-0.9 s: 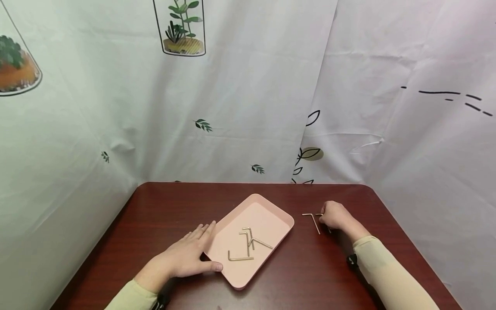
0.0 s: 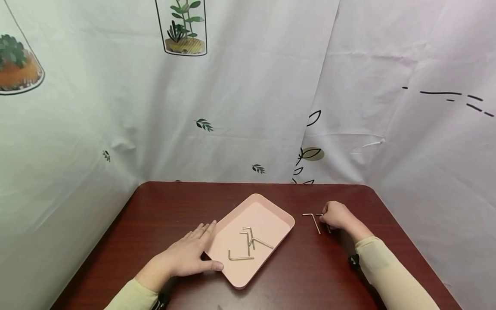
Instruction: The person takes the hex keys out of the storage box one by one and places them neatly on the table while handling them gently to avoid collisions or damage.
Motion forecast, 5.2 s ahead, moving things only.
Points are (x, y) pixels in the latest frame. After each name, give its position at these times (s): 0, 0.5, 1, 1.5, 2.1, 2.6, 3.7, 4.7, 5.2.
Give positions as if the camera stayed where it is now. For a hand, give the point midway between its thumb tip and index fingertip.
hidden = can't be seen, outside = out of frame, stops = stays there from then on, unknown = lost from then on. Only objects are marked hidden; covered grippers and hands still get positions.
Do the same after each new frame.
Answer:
right hand: (323, 220) (321, 218) (316, 215) (310, 212) (301, 211) (289, 213) (270, 217) (259, 232) (255, 238)

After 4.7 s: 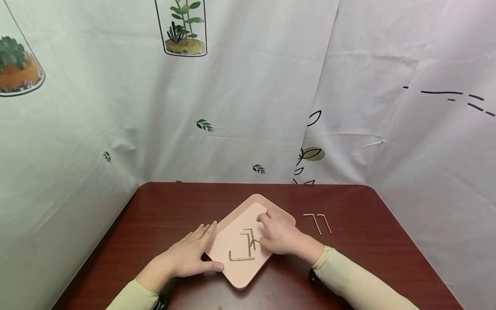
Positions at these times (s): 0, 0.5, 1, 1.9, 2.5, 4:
right hand: (259, 233) (256, 238) (256, 243) stops

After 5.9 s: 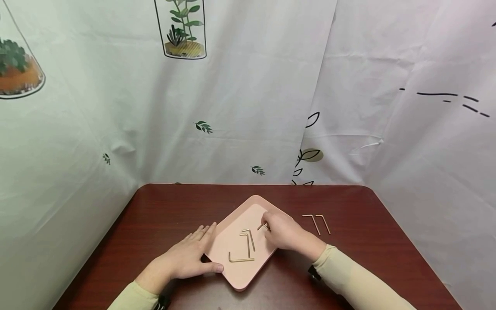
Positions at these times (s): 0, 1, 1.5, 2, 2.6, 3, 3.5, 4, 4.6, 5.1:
brass hex key: (267, 225) (278, 221) (283, 219) (292, 221) (300, 219) (305, 220) (312, 219) (320, 220) (329, 220) (335, 220)
right hand: (264, 231) (276, 227) (282, 226) (288, 224) (298, 224) (304, 224) (311, 224) (317, 223) (328, 224) (335, 223)

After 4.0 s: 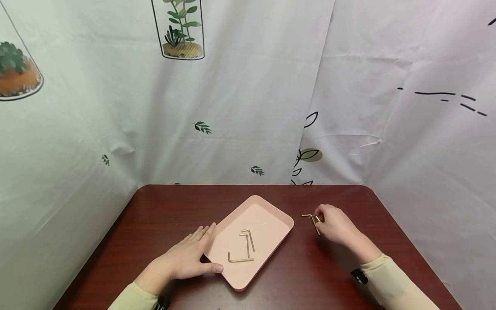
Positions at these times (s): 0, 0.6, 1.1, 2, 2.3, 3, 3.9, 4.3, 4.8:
brass hex key: (319, 220) (327, 219) (333, 220) stops
right hand: (316, 223) (327, 223) (334, 223) (335, 221) (334, 220) (334, 222) (336, 223) (337, 224) (333, 222)

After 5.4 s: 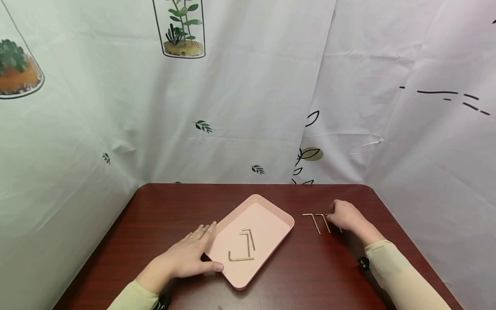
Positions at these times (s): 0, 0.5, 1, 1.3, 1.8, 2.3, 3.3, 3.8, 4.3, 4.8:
right hand: (331, 216) (319, 210) (308, 208) (301, 208) (288, 210) (276, 213) (256, 224) (251, 229) (249, 232) (249, 235)

